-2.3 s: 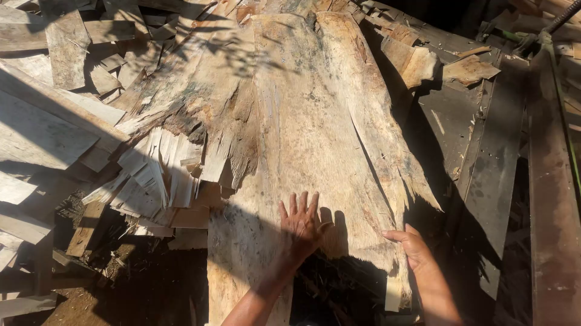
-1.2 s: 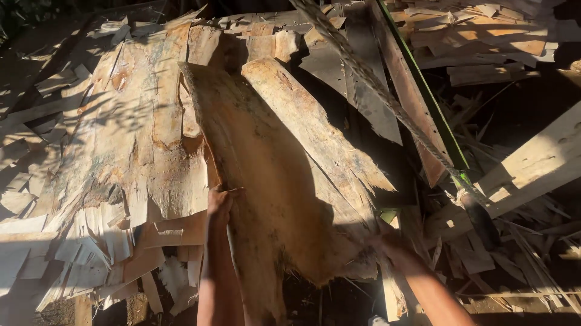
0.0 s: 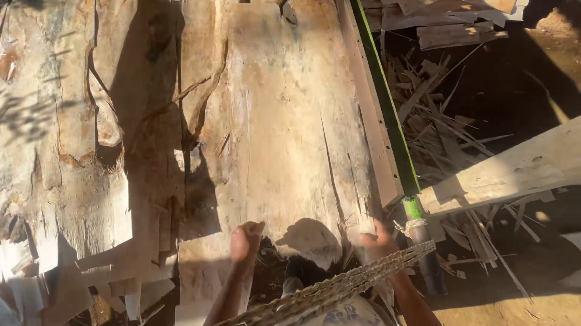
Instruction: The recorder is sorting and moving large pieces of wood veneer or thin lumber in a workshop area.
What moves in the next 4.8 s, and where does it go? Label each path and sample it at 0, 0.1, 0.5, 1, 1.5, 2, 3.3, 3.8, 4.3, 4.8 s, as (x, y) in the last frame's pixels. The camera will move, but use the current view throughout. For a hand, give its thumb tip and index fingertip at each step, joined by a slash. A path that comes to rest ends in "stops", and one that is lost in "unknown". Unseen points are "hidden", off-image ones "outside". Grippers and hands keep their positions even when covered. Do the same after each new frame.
large ragged veneer sheet: (277, 136) (278, 141) (280, 148) (274, 145) (272, 145) (275, 141) (278, 115) (279, 117) (284, 117) (276, 142)
green cutter blade lever with handle: (377, 113) (377, 113) (377, 113) (376, 108) (369, 107) (367, 108) (382, 111) (372, 118) (382, 119) (393, 132)
left hand: (262, 224)/(261, 227) (277, 250)/(274, 267) (283, 239)/(284, 237) (284, 240)/(283, 237) (282, 240)/(284, 229) (282, 237)/(290, 229) (291, 188)/(288, 184) (290, 189)/(286, 185) (288, 191)/(282, 187) (270, 215)/(265, 209)
right hand: (363, 236)/(375, 220) (372, 234)/(379, 218) (383, 231)/(387, 218) (433, 245)/(420, 223) (414, 250)/(417, 232) (399, 240)/(406, 228) (410, 240)/(422, 224) (392, 239)/(393, 243) (404, 239)/(416, 237) (431, 241)/(421, 231)

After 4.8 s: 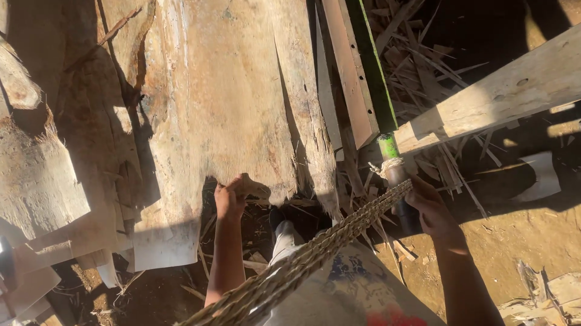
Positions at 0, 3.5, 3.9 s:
large ragged veneer sheet: (236, 95) (213, 111) (200, 114)
green cutter blade lever with handle: (361, 72) (355, 34) (355, 34)
right hand: (400, 189)/(391, 179) (284, 171)/(300, 149) (273, 173)/(284, 148)

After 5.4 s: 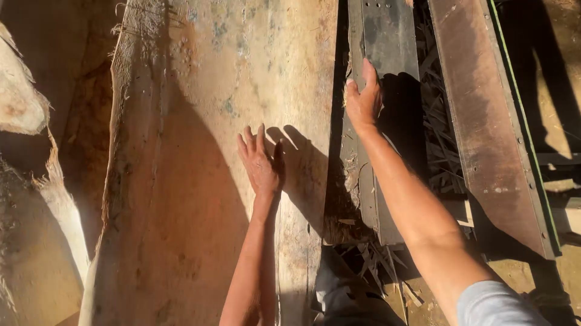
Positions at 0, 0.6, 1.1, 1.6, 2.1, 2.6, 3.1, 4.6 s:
large ragged veneer sheet: (213, 154) (205, 139) stops
small orange-stained veneer piece: outside outside outside outside outside outside (305, 34) (327, 173)
left hand: (282, 142)/(262, 125) (284, 159)/(259, 139) (287, 157)/(259, 139) (286, 160)/(259, 144) (286, 160)/(257, 144) (287, 151)/(257, 132) (285, 128)/(263, 115) (300, 181)/(304, 179)
right hand: (351, 82)/(364, 62) outside outside outside outside outside (356, 81)/(351, 70) (407, 264)/(396, 257)

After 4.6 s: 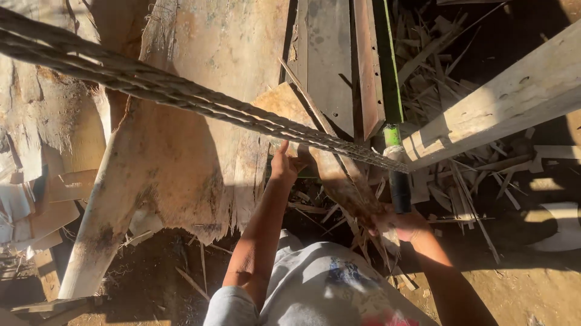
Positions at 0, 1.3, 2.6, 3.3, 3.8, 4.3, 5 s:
small orange-stained veneer piece: (300, 127) (298, 109) (315, 105) (306, 105) (306, 105) (306, 105) (297, 110)
thin wood strip: (307, 98) (334, 30) (321, 61) (321, 61) (319, 61) hidden hidden
left hand: (285, 141)/(293, 146) (284, 120)/(281, 120) (299, 107)/(296, 104) (294, 107)/(261, 96) (326, 66)/(326, 65) (328, 30)/outside (320, 99)/(316, 97)
right hand: (378, 218)/(370, 214) (419, 150)/(413, 149) (390, 173)/(404, 173) (388, 175)/(395, 168) (387, 172)/(396, 161) stops

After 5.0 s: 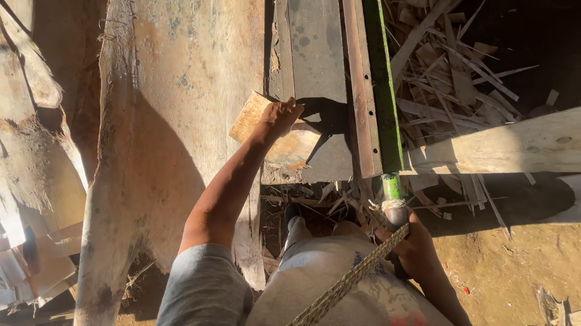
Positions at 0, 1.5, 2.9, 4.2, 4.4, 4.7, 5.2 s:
large ragged veneer sheet: (182, 118) (182, 118) (182, 118) (182, 118) (182, 118) (182, 118) (151, 146)
green cutter blade lever with handle: (372, 91) (354, 106) (341, 111) (350, 91) (319, 124) (278, 152) (236, 160)
small orange-stained veneer piece: (275, 133) (325, 105) (325, 105) (75, 142) hidden hidden hidden
left hand: (301, 115)/(296, 112) (310, 117)/(303, 99) (310, 119)/(307, 111) (97, 181)/(74, 180) (80, 223)/(56, 216) (206, 249)/(180, 253) (166, 284)/(158, 281)
right hand: (379, 232)/(387, 214) (363, 222)/(374, 214) (377, 233)/(393, 220) (390, 222)/(398, 217) (374, 228)/(385, 223) (380, 237)/(367, 220) (238, 236)/(239, 223)

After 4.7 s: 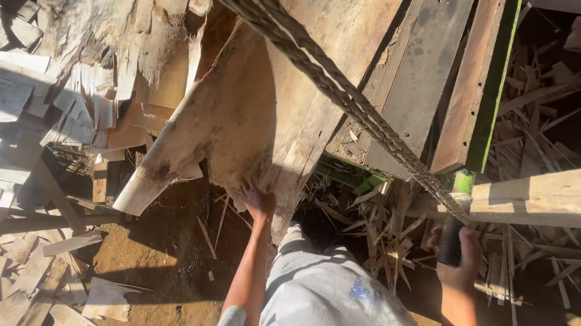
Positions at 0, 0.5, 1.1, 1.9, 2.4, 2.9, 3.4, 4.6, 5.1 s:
large ragged veneer sheet: (268, 95) (286, 84) (284, 84) (302, 86) (330, 84) (301, 59) (322, 89) (303, 107) (368, 109)
green cutter blade lever with handle: (479, 91) (446, 82) stops
left hand: (273, 184)/(252, 174) (228, 190)/(219, 187) (235, 182)/(245, 182) (275, 171)/(282, 172) (323, 157)/(343, 167) (287, 146)/(300, 143) (248, 180)/(260, 187) (247, 164)/(250, 158) (273, 182)/(296, 186)
right hand: (459, 229)/(444, 218) (300, 191)/(302, 184) (302, 168)/(321, 170) (325, 156)/(338, 159) (325, 100)/(351, 81) (218, 69)/(232, 59) (365, 196)/(384, 193) (351, 233)/(359, 233) (421, 284)/(432, 285)

